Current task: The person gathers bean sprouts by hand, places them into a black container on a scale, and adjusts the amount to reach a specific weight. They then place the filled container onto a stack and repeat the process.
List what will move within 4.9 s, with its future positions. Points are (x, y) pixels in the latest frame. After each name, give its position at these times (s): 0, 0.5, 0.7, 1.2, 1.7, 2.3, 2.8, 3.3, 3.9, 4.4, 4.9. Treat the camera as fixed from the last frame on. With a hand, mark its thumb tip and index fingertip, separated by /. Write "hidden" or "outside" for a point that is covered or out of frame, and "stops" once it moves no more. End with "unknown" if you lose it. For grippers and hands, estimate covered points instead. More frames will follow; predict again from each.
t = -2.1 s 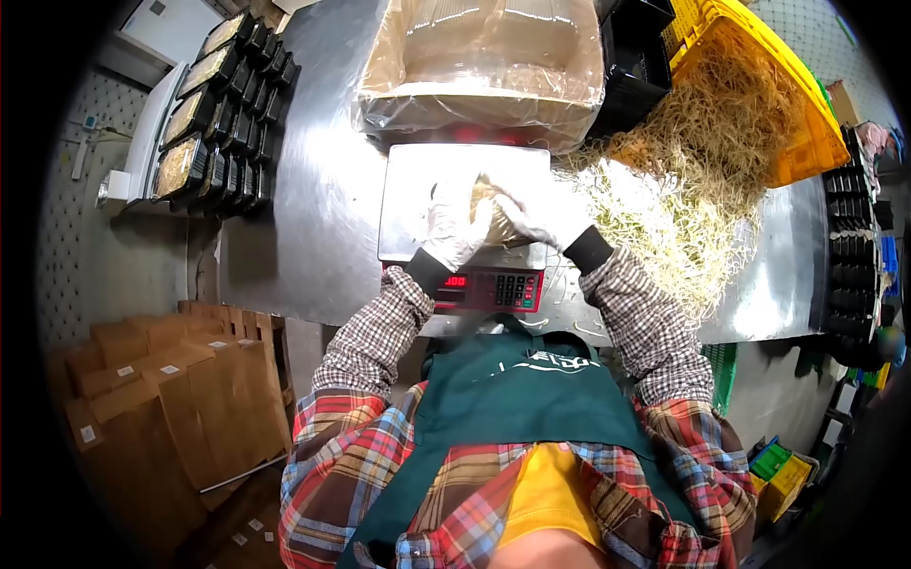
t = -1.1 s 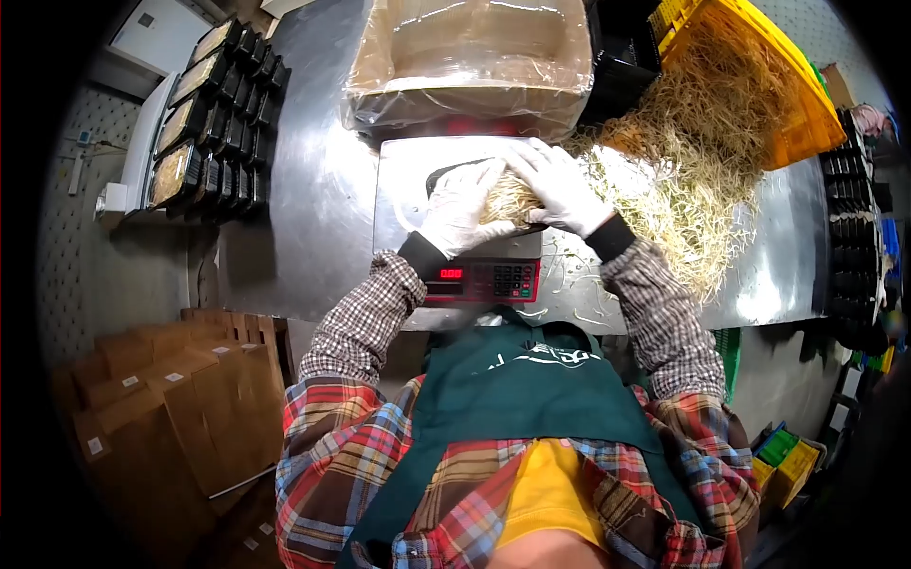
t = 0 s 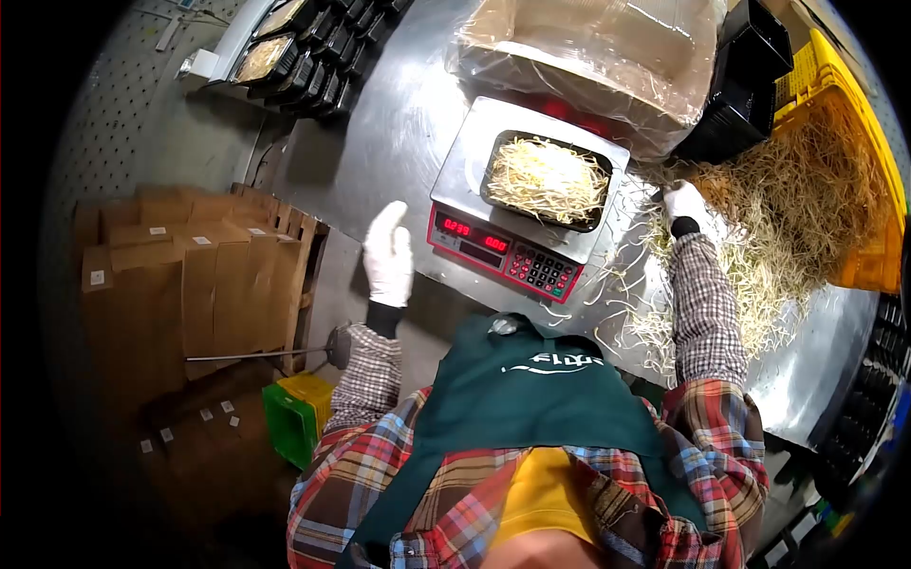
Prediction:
clear plastic lid: hidden hidden hidden hidden hidden hidden (550, 2) (575, 83) (551, 178) (552, 181) (544, 182)
left hand: (403, 232)/(396, 204) (581, 330)/(613, 319) (570, 292)/(579, 289) (504, 140)/(497, 95) (543, 172)/(554, 136) (547, 91)/(560, 70) (529, 2)/(523, 4) (501, 58)/(520, 59) (553, 165)/(555, 120) (554, 169)/(552, 139) (513, 136)/(515, 136)
right hand: (665, 185)/(675, 185) (706, 235)/(702, 226) (703, 239)/(697, 233) (606, 172)/(597, 151) (697, 232)/(703, 214) (642, 178)/(641, 149) (694, 272)/(705, 255) (642, 121)/(685, 74) (600, 159)/(606, 152) (599, 168)/(611, 170) (595, 180)/(605, 177)

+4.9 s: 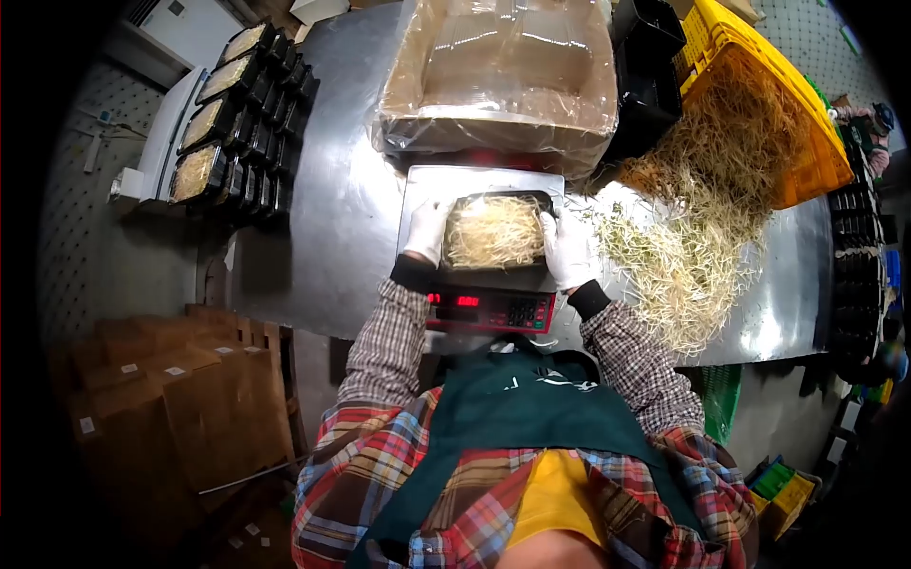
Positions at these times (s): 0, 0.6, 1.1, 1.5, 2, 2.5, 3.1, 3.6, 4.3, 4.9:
black plastic tray: (495, 232) (354, 258) (285, 252) stops
clear plastic lid: (495, 230) (351, 257) (283, 250) (276, 256) stops
bunch of bean sprouts: hidden hidden hidden hidden hidden (707, 191) (708, 201) (713, 232) (716, 257) (713, 268)
left hand: (455, 197)/(455, 195) (317, 282)/(316, 274) (280, 256)/(257, 259) (601, 279)/(615, 223) (637, 224)/(618, 195) (695, 183)/(675, 146) (716, 197)/(700, 187) (713, 230)/(705, 206) (716, 264)/(714, 238) (714, 279)/(710, 261)
right hand: (543, 215)/(550, 208) (452, 252)/(454, 220) (635, 303)/(661, 281) (647, 313)/(683, 270) (744, 263)/(771, 253) (739, 203)/(760, 197) (731, 211)/(727, 189) (735, 247)/(740, 217) (736, 276)/(747, 248) (730, 289)/(745, 266)

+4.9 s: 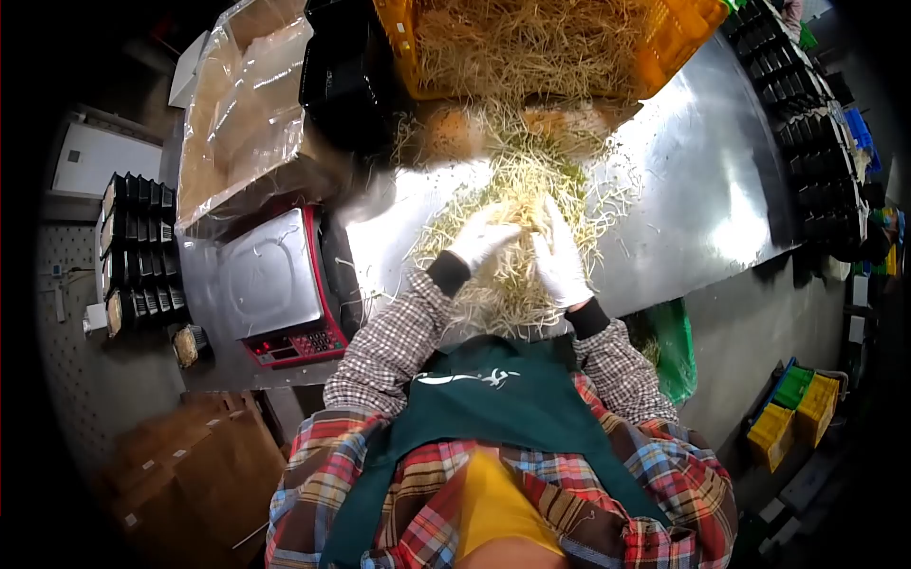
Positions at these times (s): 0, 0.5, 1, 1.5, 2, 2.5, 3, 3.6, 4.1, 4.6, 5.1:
bunch of bean sprouts: (521, 216) (509, 258) (495, 279) (496, 285) (435, 251) (387, 259) stops
bunch of bean sprouts: hidden hidden hidden hidden hidden hidden (508, 109) (518, 165) (526, 218) (524, 241) (507, 266)
left hand: (513, 232)/(512, 209) (488, 255)/(488, 237) (470, 272)/(468, 246) (466, 282)/(445, 254) (417, 266)/(412, 244) (391, 180)/(370, 159) (487, 125)/(486, 112) (501, 183)/(500, 179) (510, 238)/(509, 181) (494, 260)/(495, 214) (492, 267)/(474, 234)
right hand: (531, 241)/(553, 198) (523, 269)/(556, 229) (517, 286)/(552, 249) (500, 312)/(545, 265) (414, 299)/(447, 234) (597, 191)/(628, 169) (499, 117)/(543, 86) (549, 174)/(535, 144) (542, 239)/(530, 181) (546, 256)/(556, 204) (516, 276)/(541, 225)

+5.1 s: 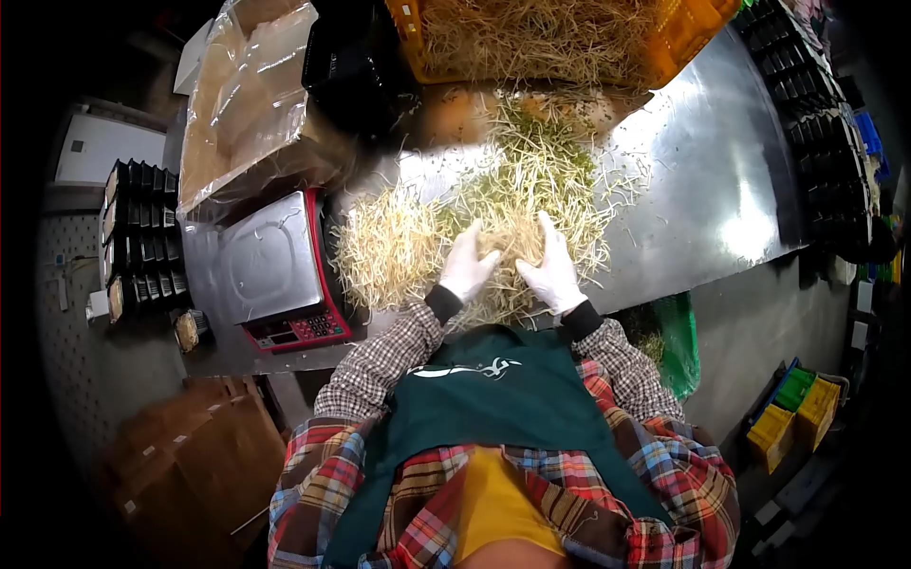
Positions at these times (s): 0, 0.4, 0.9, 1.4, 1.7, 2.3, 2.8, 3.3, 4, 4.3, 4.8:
bunch of bean sprouts: (390, 246) (390, 246) (390, 246) (390, 246) (390, 246) (390, 246) (409, 254) (415, 244) (415, 232) (395, 236) (397, 234)
bunch of bean sprouts: (511, 252) (504, 273) (512, 273) (507, 276) (497, 260) (402, 226) hidden hidden hidden hidden hidden
left hand: (495, 253)/(478, 219) (478, 274)/(464, 247) (490, 276)/(482, 257) (492, 275)/(486, 256) (493, 273)/(484, 263) (399, 235)/(378, 229) (375, 253)/(376, 246) (393, 251)/(393, 239) (402, 213)/(405, 209) (371, 209)/(360, 195) (395, 267)/(359, 219)
right hand: (520, 262)/(547, 211) (529, 275)/(548, 244) (514, 290)/(532, 248) (506, 291)/(515, 261) (489, 279)/(499, 253) (398, 260)/(428, 216) (450, 245)/(466, 221) (438, 248)/(454, 229) (398, 265)/(420, 253) (385, 234)/(393, 192) (428, 221)/(382, 204)

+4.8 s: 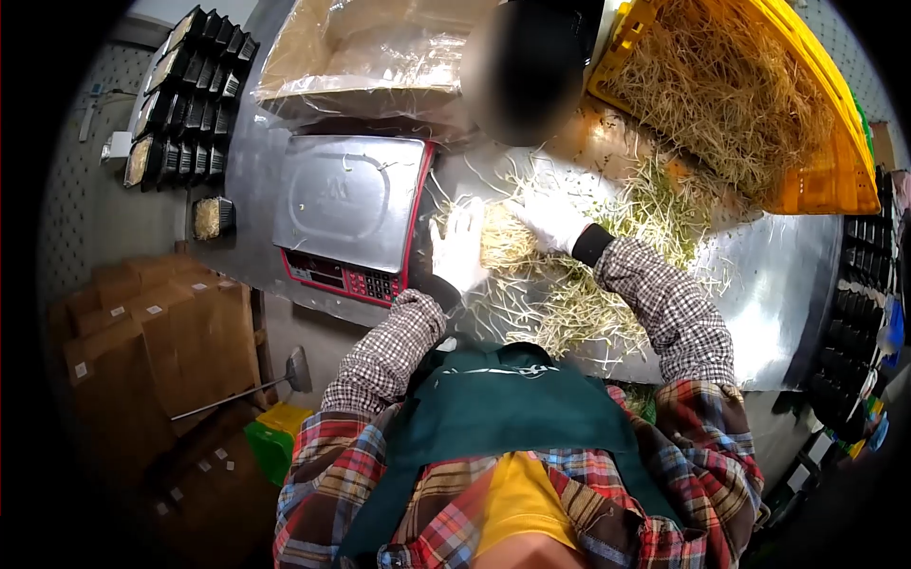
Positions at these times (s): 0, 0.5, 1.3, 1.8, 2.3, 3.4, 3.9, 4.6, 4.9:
black plastic tray: hidden hidden hidden outside outside (304, 214) (307, 215) (333, 207) (314, 213)
bunch of bean sprouts: (504, 235) (517, 200) (536, 208) (556, 199) (628, 234) (313, 211) (312, 215) (344, 203) (325, 210)
left hand: (489, 268)/(475, 205) (482, 239)/(469, 215) (523, 268)/(509, 261) outside outside (316, 247)/(297, 180) (324, 254)/(301, 178) (344, 223)/(332, 174) (320, 234)/(317, 176)
right hand: (540, 238)/(504, 199) (574, 205)/(577, 174) (529, 224)/(553, 171) (553, 223)/(573, 173) (642, 237)/(631, 228) (321, 212)/(302, 187) (353, 232)/(314, 167) (397, 179)/(399, 173) (340, 167)/(350, 162)

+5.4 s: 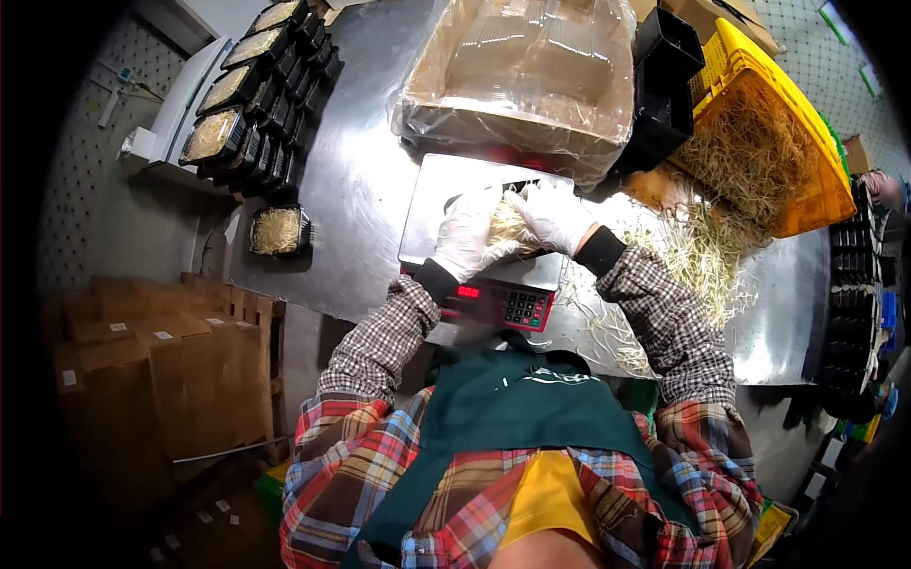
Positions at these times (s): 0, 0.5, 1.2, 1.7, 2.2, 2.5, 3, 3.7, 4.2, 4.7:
black plastic tray: (501, 222) (500, 224) (505, 223) (502, 223) (503, 222) (503, 222) (478, 224) (516, 218) stops
clear plastic lid: hidden hidden hidden hidden hidden hidden hidden (498, 47) (452, 56) (512, 208)
left hand: (514, 246)/(501, 187) (471, 194)/(473, 165) (529, 238)/(517, 199) (502, 218)/(490, 193) (445, 210)/(458, 195) (450, 203)/(446, 182) (484, 227)/(488, 194) (475, 61)/(463, 37) (410, 38)/(417, 23) (464, 193)/(475, 179)
right hand: (525, 228)/(511, 193) (540, 231)/(515, 169) (598, 197)/(599, 196) (538, 206)/(536, 179) (578, 196)/(571, 179) (557, 195)/(555, 177) (546, 206)/(551, 187) (657, 254)/(657, 249) (660, 205)/(668, 188) (567, 193)/(564, 176)

